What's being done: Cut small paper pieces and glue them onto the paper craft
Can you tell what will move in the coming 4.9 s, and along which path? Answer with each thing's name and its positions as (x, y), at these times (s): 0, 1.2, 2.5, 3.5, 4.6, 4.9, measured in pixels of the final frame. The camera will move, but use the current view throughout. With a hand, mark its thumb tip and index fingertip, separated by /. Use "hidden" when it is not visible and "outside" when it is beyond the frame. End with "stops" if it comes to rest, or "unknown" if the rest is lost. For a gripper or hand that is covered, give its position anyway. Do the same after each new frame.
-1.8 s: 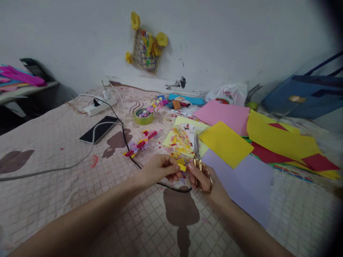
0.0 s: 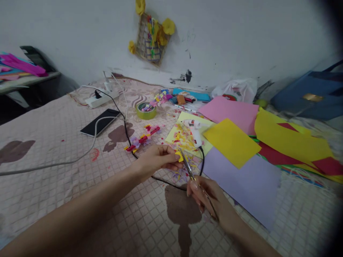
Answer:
gold-handled scissors: (193, 180) (193, 180) (206, 166) (202, 167) (204, 167) (203, 172)
small yellow paper piece: (180, 156) (179, 155) (190, 167) (187, 172) (187, 173) (185, 162)
left hand: (183, 158)/(176, 160) (182, 157)/(176, 159) (189, 166)/(186, 170) (192, 171)/(184, 175) (191, 173)/(183, 176) (187, 162)/(182, 167)
right hand: (189, 181)/(190, 197) (188, 181)/(193, 198) (194, 171)/(195, 177) (192, 171)/(193, 179) (193, 171)/(192, 179) (199, 170)/(195, 183)

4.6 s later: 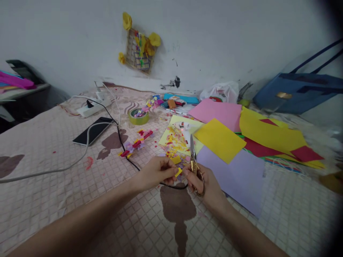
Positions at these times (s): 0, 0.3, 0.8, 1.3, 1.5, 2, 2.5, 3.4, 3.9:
gold-handled scissors: (193, 164) (193, 168) (185, 179) (184, 178) (184, 178) (184, 178) (185, 179) (187, 177) (187, 177)
small yellow paper piece: (178, 171) (176, 161) (171, 152) stops
left hand: (182, 170)/(176, 175) (178, 161)/(174, 166) (172, 152)/(169, 157) stops
right hand: (183, 169)/(185, 176) (188, 167)/(187, 180) (178, 181)/(185, 194) (178, 180)/(183, 194) (178, 180)/(183, 194) (178, 179)/(182, 193) (178, 179)/(182, 193) (181, 179)/(186, 194) (182, 178)/(188, 194)

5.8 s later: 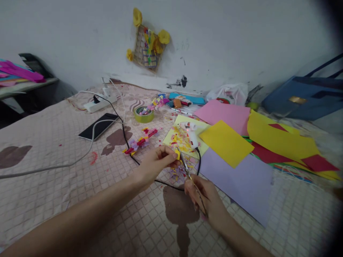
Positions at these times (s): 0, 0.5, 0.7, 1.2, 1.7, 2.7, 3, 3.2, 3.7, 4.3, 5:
gold-handled scissors: (191, 178) (191, 179) (193, 173) (201, 168) (203, 167) (193, 176) (190, 178) (189, 178) (189, 178) (190, 179) (191, 180)
small yellow paper piece: (177, 154) (178, 155) (179, 156) (187, 169) (186, 168) (180, 158) (177, 154) stops
left hand: (179, 155)/(175, 158) (179, 155)/(175, 158) (180, 157)/(176, 161) (188, 168)/(188, 168) (188, 171)/(183, 173) (181, 158)/(177, 161) (179, 155)/(175, 158) stops
right hand: (185, 181)/(189, 197) (184, 180)/(189, 195) (187, 176)/(190, 190) (189, 174)/(194, 187) (192, 170)/(194, 182) (188, 176)/(190, 193) (184, 180)/(190, 195) stops

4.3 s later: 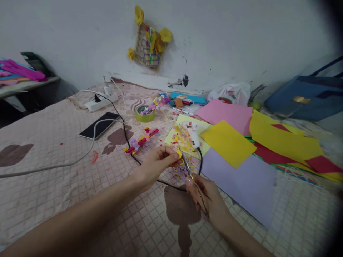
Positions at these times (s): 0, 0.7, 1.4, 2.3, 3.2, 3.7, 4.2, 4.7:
gold-handled scissors: (192, 179) (193, 180) (191, 179) (190, 179) (198, 180) (205, 166) (201, 167) (196, 176)
small yellow paper piece: (179, 154) (179, 154) (179, 153) (179, 154) (179, 156) (186, 173) (188, 174) (179, 152)
left hand: (180, 155)/(177, 157) (181, 155)/(176, 157) (181, 154)/(177, 158) (181, 155)/(178, 158) (182, 157)/(177, 159) (189, 175)/(183, 175) (190, 174)/(186, 173) (181, 155)/(176, 157)
right hand: (184, 181)/(190, 195) (184, 182)/(192, 196) (185, 180)/(192, 195) (183, 179)/(188, 194) (192, 181)/(197, 197) (194, 172)/(194, 179) (190, 174)/(192, 180) (192, 178)/(198, 193)

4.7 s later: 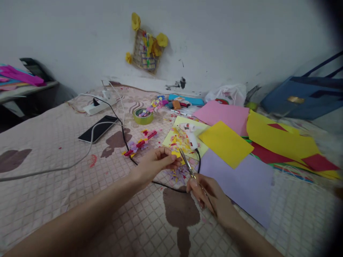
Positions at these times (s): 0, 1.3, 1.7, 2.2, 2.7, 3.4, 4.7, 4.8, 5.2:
gold-handled scissors: (193, 177) (193, 182) (193, 182) (193, 183) (193, 183) (192, 182) stops
right hand: (190, 179)/(196, 194) (186, 186)/(197, 198) (185, 186)/(196, 197) (185, 187)/(197, 197) (187, 184)/(198, 197) (185, 186)/(197, 198) (184, 185)/(189, 200) stops

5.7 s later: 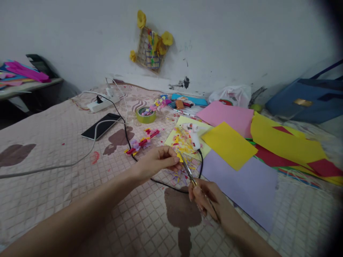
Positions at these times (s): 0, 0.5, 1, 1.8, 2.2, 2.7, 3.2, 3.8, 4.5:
small yellow paper piece: (180, 157) (177, 156) (181, 158) (181, 158) (180, 158) (179, 157) (177, 159) (176, 162) (175, 163)
right hand: (191, 184)/(192, 201) (197, 185)/(199, 204) (193, 184)/(196, 201) (191, 185)/(199, 200) (190, 185)/(200, 201) (191, 186)/(199, 199) (192, 185)/(198, 202) (194, 185)/(201, 202) (194, 187)/(201, 205)

